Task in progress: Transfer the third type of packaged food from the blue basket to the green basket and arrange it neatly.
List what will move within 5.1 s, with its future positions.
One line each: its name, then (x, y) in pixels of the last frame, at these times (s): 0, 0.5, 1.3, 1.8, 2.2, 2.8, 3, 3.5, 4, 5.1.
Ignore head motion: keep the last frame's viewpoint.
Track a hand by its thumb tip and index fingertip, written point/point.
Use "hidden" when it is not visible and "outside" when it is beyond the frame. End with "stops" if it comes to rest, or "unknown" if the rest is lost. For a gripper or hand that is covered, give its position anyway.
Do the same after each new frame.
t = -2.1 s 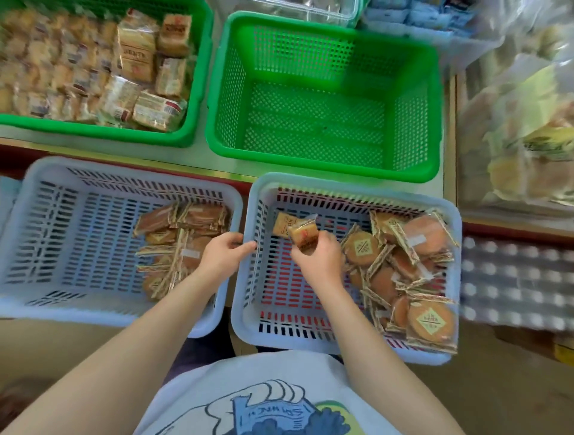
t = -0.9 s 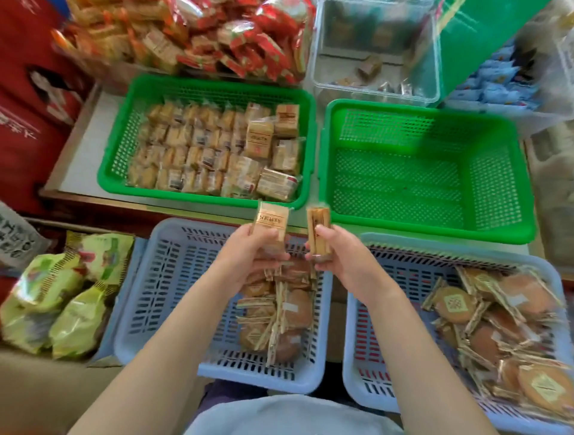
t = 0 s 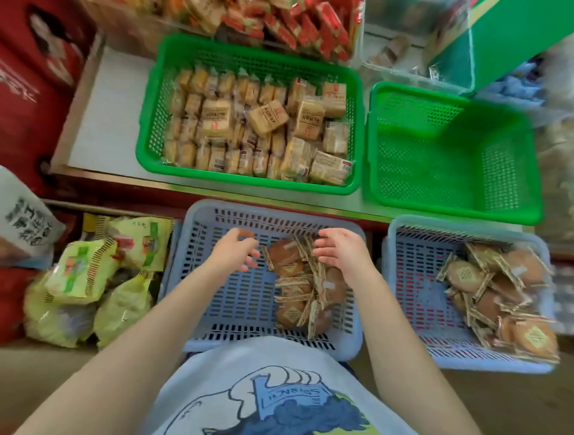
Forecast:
bunch of wrapped round biscuits: (332, 283) (331, 283) (359, 240) (442, 131) (379, 133) (373, 125) (373, 129) stops
bunch of wrapped round biscuits: (328, 249) (328, 249) (328, 249) (328, 249) (328, 249) (328, 249) (328, 249) (328, 249) (322, 249) (402, 221)
left hand: (254, 240)/(251, 235) (289, 277)/(288, 277) (362, 223)/(364, 225) (392, 184)/(372, 149) (383, 195)/(376, 160) (376, 209)/(369, 191) (382, 206)/(374, 190) (288, 247)/(288, 248) (279, 259)/(271, 265) (378, 199)/(380, 209)
right hand: (326, 233)/(318, 237) (310, 290)/(334, 275) (370, 242)/(373, 219) (436, 133)/(450, 133) (376, 134)/(378, 131) (369, 143)/(380, 133) (369, 150)/(381, 135) (342, 252)/(342, 254) (330, 240)/(323, 258) (435, 220)/(426, 216)

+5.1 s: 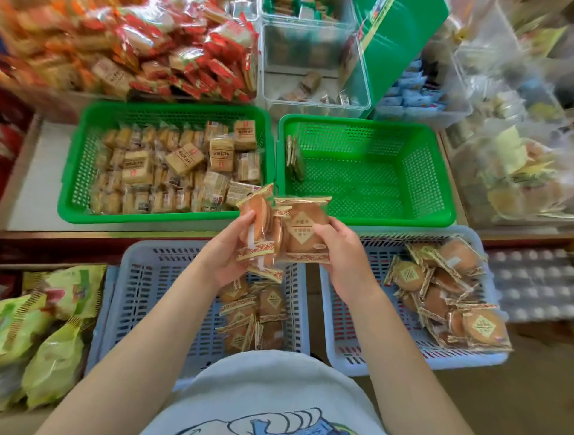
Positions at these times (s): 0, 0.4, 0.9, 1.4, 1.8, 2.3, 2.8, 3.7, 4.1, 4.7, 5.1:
bunch of wrapped round biscuits: (285, 231) (298, 224) (309, 213) (334, 173) (302, 179) (298, 185) stops
bunch of wrapped round biscuits: (272, 301) (272, 301) (272, 301) (272, 301) (272, 301) (272, 301) (272, 301) (261, 291) (248, 293) (278, 198) (343, 156)
left hand: (259, 214)/(274, 224) (285, 227)/(277, 204) (307, 189)/(299, 183) (288, 201)/(281, 181) (292, 207)/(282, 184) (293, 211)/(283, 182) (279, 202)/(275, 188) (231, 336)/(221, 329) (214, 305)/(212, 306) (271, 189)/(276, 189) (305, 199)/(284, 168)
right hand: (311, 225)/(303, 223) (331, 213)/(322, 212) (303, 197)/(315, 199) (324, 168)/(343, 163) (294, 183)/(313, 183) (288, 189)/(308, 179) (310, 174)/(316, 183) (253, 298)/(278, 285) (259, 285)/(260, 287) (286, 209)/(289, 206) (342, 153)/(351, 155)

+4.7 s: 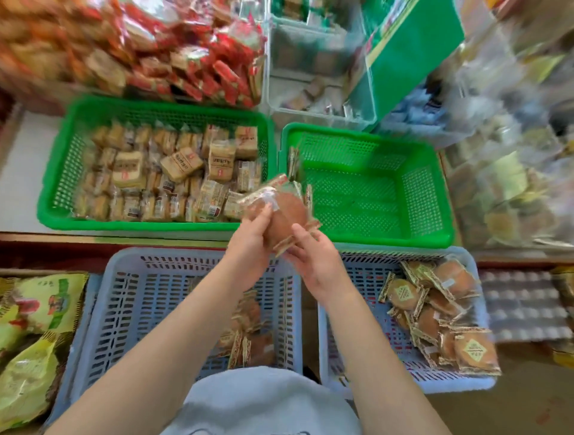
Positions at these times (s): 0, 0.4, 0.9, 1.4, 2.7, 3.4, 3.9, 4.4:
bunch of wrapped round biscuits: (281, 215) (348, 172) (308, 161) stops
bunch of wrapped round biscuits: (259, 350) (259, 350) (259, 350) (259, 350) (290, 280) (351, 193) (320, 172) (318, 158)
left hand: (274, 206)/(279, 205) (307, 215)/(286, 180) (307, 227)/(284, 182) (267, 210)/(268, 216) (258, 273)/(268, 272) (305, 206)/(290, 179) (304, 226)/(290, 186) (304, 226)/(290, 185)
right hand: (290, 228)/(291, 222) (347, 170)/(355, 172) (308, 167)/(312, 167) (308, 225)/(299, 236) (275, 284)/(291, 264) (347, 192)/(353, 190) (316, 174)/(331, 170) (308, 163)/(324, 159)

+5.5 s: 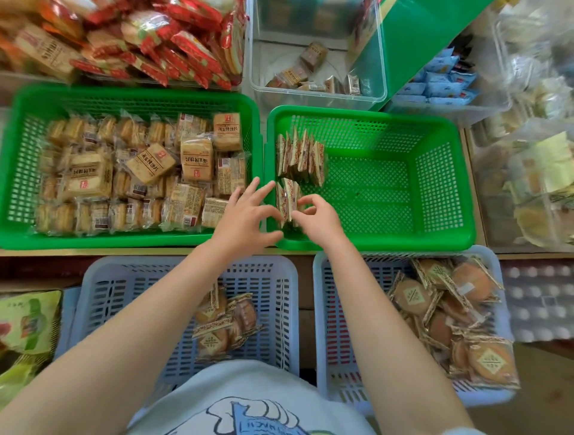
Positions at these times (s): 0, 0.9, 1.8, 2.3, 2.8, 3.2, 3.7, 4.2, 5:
bunch of wrapped round biscuits: (226, 329) (226, 328) (238, 336) (301, 293) (350, 219) (326, 201) (314, 202) stops
wrapped round brown biscuit: (211, 308) (211, 308) hidden hidden hidden hidden hidden hidden (201, 328)
left hand: (284, 233)/(282, 223) (206, 334)/(201, 337) (228, 316)/(231, 302) (299, 272)/(279, 236) (305, 229)/(289, 224) (297, 244)/(278, 210) (298, 245)/(280, 217) (234, 271)/(238, 273) (190, 299)/(191, 304)
right hand: (291, 208)/(297, 203) (228, 321)/(257, 304) (234, 331)/(243, 306) (311, 265)/(297, 262) (344, 217)/(358, 211) (316, 203)/(343, 188) (302, 200)/(333, 189) (299, 231)/(305, 234) (200, 308)/(210, 304)

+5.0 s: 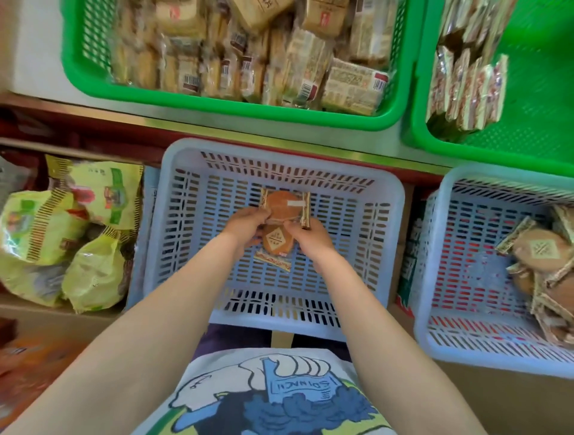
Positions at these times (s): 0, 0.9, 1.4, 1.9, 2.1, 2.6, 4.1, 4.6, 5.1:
wrapped round brown biscuit: (285, 205) (534, 124) (505, 105) (470, 110) (475, 109) stops
wrapped round brown biscuit: (277, 240) outside outside (527, 112) outside (520, 26) (504, 31) stops
left hand: (271, 207)/(267, 213) (515, 133)/(519, 121) (536, 107)/(555, 72) (514, 116)/(503, 99) (530, 89)/(502, 94) (544, 89)/(513, 90) (519, 238)/(521, 257) outside outside
right hand: (283, 218)/(289, 218) outside outside (537, 109)/(523, 105) outside/(562, 77) (524, 45)/(509, 49) outside outside outside

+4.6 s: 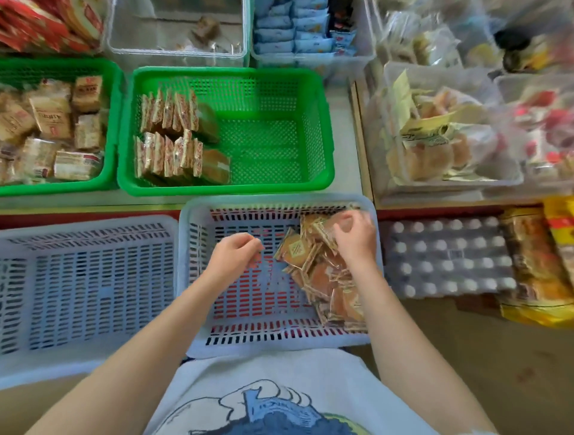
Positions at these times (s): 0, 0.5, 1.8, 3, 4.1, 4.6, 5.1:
bunch of wrapped round biscuits: (343, 225) (334, 238) (281, 199) (222, 163) stops
wrapped round brown biscuit: hidden hidden (301, 267) (301, 267) (301, 267) (299, 265) (292, 252)
left hand: (259, 243)/(262, 255) (283, 247)/(290, 255) (283, 189)/(275, 177) (204, 176)/(206, 155) (244, 228)/(246, 232) (280, 266)/(277, 266) (294, 248)/(281, 253)
right hand: (337, 227)/(339, 222) (328, 236)/(347, 207) (292, 180)/(281, 191) (205, 163)/(243, 157) (284, 207)/(284, 211) (298, 270)/(314, 256) (334, 222)/(338, 229)

